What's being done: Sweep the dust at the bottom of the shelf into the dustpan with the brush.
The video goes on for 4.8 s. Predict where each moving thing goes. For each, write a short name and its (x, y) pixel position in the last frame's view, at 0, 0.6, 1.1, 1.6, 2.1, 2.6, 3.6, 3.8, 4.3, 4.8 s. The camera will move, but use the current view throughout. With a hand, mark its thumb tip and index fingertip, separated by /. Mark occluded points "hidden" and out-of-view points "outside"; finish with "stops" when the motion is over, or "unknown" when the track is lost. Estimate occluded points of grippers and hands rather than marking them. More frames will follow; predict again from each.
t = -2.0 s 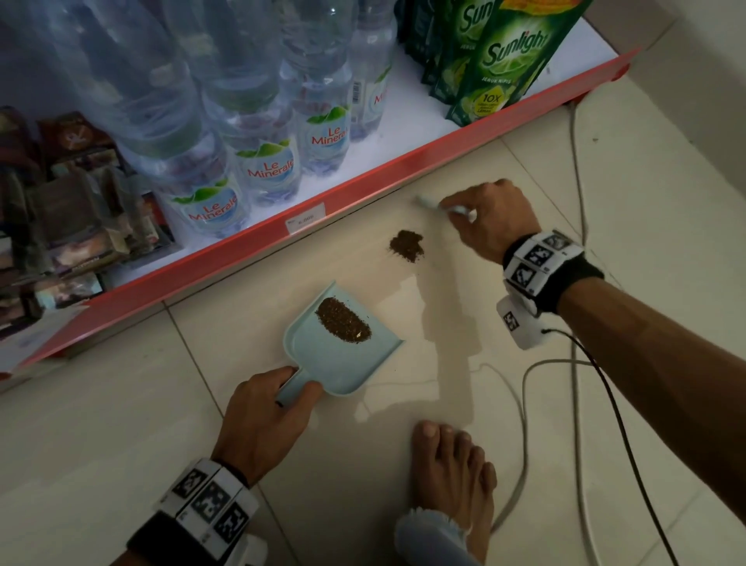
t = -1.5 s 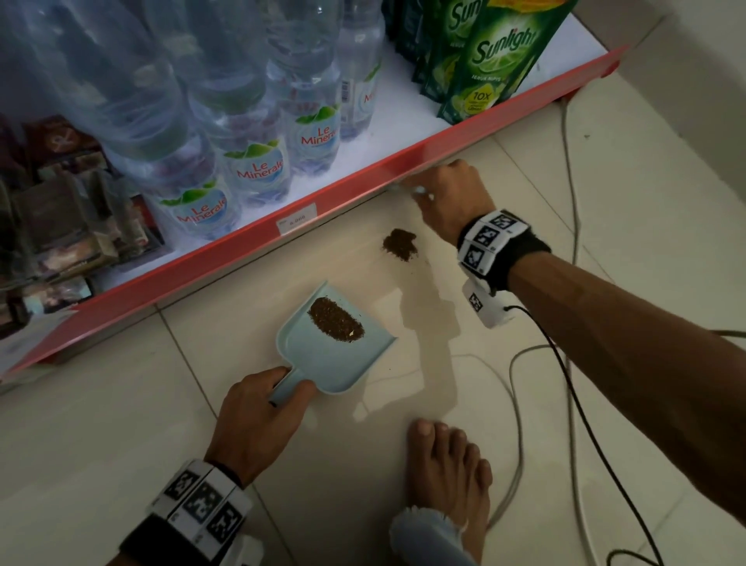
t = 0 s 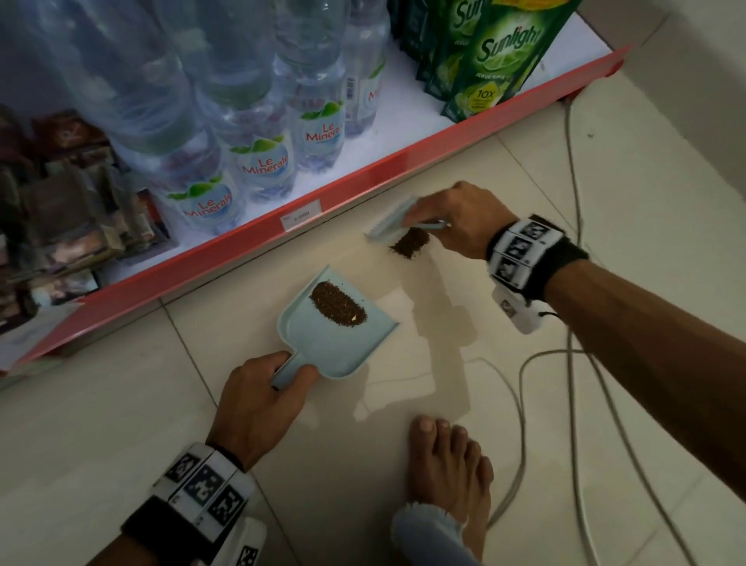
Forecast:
small light blue dustpan: (335, 328) (346, 319) (344, 323) (353, 315) (388, 289) (397, 285) stops
small light blue hand brush: (401, 219) (436, 224) (390, 228) (437, 218) (431, 220) (415, 245) (415, 252) (428, 219) (422, 223) (442, 211)
left hand: (313, 367)/(287, 399) (321, 354)/(295, 385) (323, 360)/(296, 390) (332, 349)/(310, 373) (376, 311)/(355, 338) (388, 308)/(369, 334) (385, 309)/(365, 336) stops
right hand: (430, 224)/(400, 222) (449, 228)/(435, 227) (409, 217)/(396, 218) (460, 206)/(452, 204) (444, 219)/(434, 220) (428, 241)/(417, 236) (428, 241)/(419, 239) (442, 218)/(432, 216) (435, 224)/(429, 225) (453, 206)/(442, 199)

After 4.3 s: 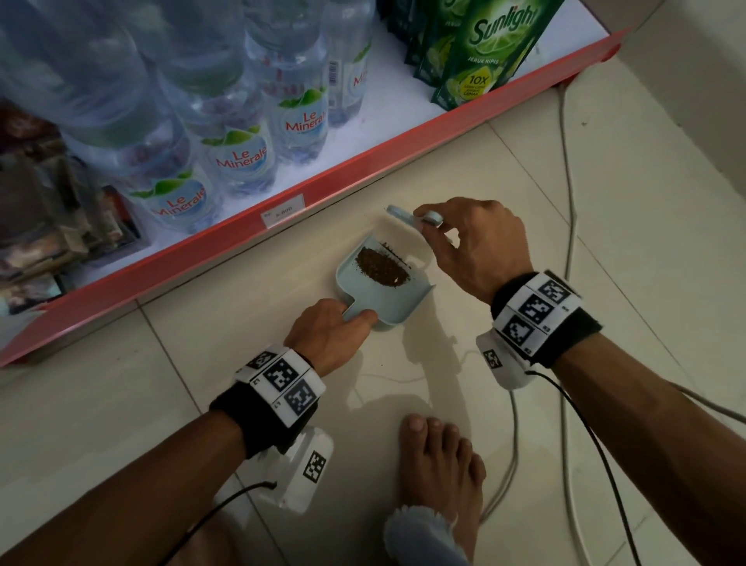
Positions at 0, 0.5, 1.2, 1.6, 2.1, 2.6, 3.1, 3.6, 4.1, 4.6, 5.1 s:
small light blue dustpan: (382, 284) (384, 284) (343, 311) (353, 314) (356, 315) (341, 330) (326, 333) (322, 334) (308, 326) (291, 328) (306, 320)
small light blue hand brush: (411, 218) (433, 205) (420, 253) (416, 218) (456, 202) (409, 200) (384, 256) (361, 248) (369, 221) (382, 219) (391, 189)
left hand: (373, 309)/(352, 339) (371, 311)/(356, 335) (330, 341)/(315, 369) (336, 346)/(324, 372) (337, 350)/(327, 373) (322, 367)/(305, 393) (307, 368)/(293, 397) (301, 373)/(284, 402) (290, 362)/(271, 393) (276, 366)/(260, 399) (288, 357)/(269, 390)
right hand: (425, 220)/(420, 220) (444, 200)/(433, 193) (449, 257)/(431, 249) (440, 223)/(422, 214) (473, 205)/(464, 208) (427, 198)/(412, 192) (411, 258)/(390, 256) (385, 228)/(380, 229) (392, 199)/(391, 205) (415, 210)/(411, 217) (403, 191)/(388, 187)

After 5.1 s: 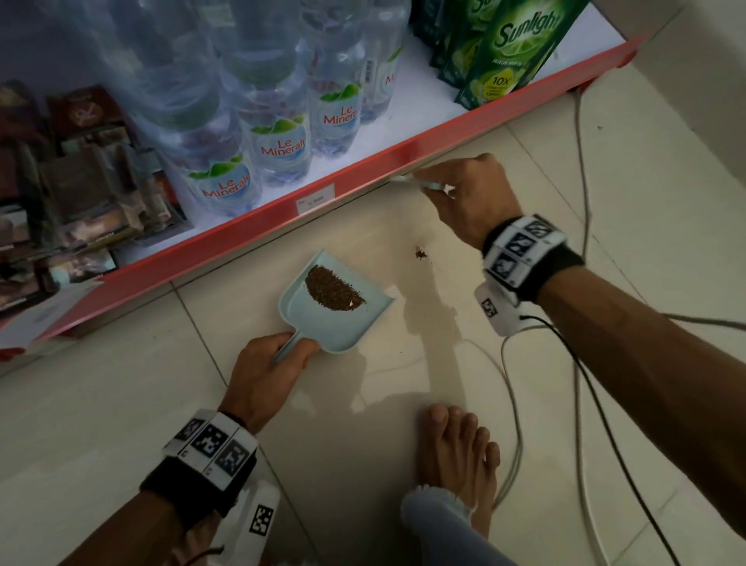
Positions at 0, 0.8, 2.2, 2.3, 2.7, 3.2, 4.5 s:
small light blue dustpan: (332, 305) (335, 304) (365, 314) (360, 315) (353, 317) (374, 310) (397, 301)
small light blue hand brush: (416, 182) (356, 205) (407, 218) (396, 220) (452, 246) (428, 261) (435, 269)
left hand: (315, 338)/(297, 369) (316, 340)/(291, 371) (337, 344)/(308, 359) (334, 344)/(306, 360) (329, 348)/(301, 367) (351, 339)/(322, 359) (387, 321)/(368, 347)
right hand: (428, 185)/(413, 181) (373, 202)/(354, 194) (436, 218)/(422, 211) (425, 219)/(407, 211) (493, 245)/(475, 235) (448, 269)/(450, 268) (450, 255)/(444, 261)

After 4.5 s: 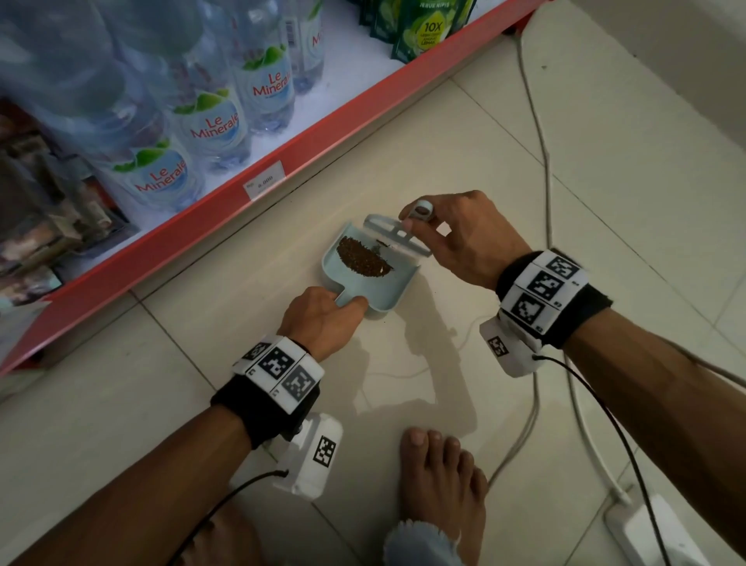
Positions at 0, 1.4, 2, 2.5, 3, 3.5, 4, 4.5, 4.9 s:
small light blue dustpan: (368, 272) (361, 283) (360, 285) (357, 288) (356, 290) (354, 290) (345, 284) (240, 314) outside
small light blue hand brush: (399, 231) (387, 245) (385, 249) (387, 235) (379, 231) (369, 246) (360, 253) (249, 271) outside
left hand: (363, 294)/(348, 322) (357, 307)/(339, 332) (354, 310)/(336, 337) (352, 313)/(333, 341) (351, 314)/(331, 340) (349, 315)/(331, 342) (340, 309)/(323, 343) (230, 354)/(202, 402) outside
right hand: (410, 214)/(407, 221) (396, 225)/(395, 232) (395, 233)/(393, 238) (397, 222)/(395, 226) (386, 223)/(390, 228) (372, 227)/(373, 235) (364, 240)/(369, 244) (244, 244)/(262, 250) outside

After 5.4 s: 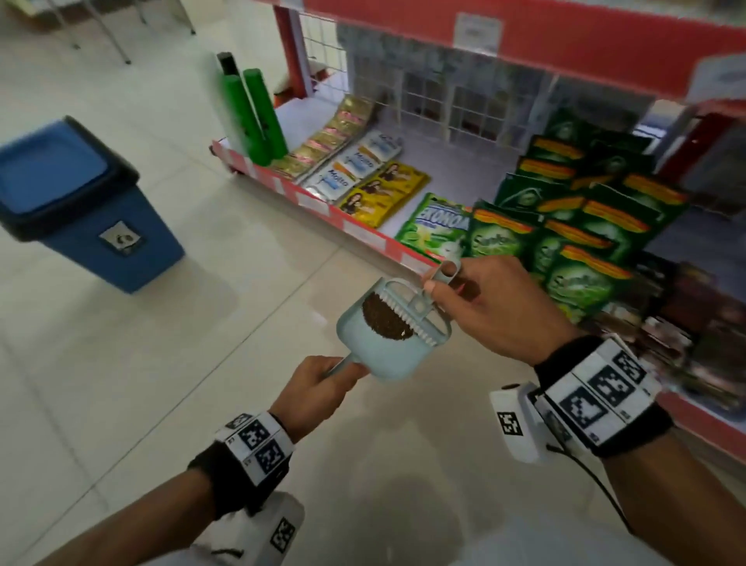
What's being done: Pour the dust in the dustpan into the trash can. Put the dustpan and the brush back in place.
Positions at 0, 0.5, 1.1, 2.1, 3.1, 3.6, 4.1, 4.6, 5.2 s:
small light blue dustpan: (388, 334) (225, 283) (32, 186) (27, 171) (4, 149) outside (3, 162) outside outside
small light blue hand brush: (418, 305) (228, 233) (5, 130) (3, 139) outside (13, 127) outside outside outside
blue trash can swing lid: (49, 166) (49, 166) (49, 166) (18, 143) (13, 142) outside outside outside (11, 155)
left hand: (366, 364)/(337, 385) (219, 314)/(194, 341) (48, 209)/(34, 234) (18, 184)/outside outside outside outside outside outside
right hand: (429, 278)/(432, 296) (232, 200)/(238, 214) outside/(6, 96) (4, 126)/(9, 137) (5, 111)/(4, 117) (7, 122)/(5, 131) (3, 117)/(4, 125) outside outside

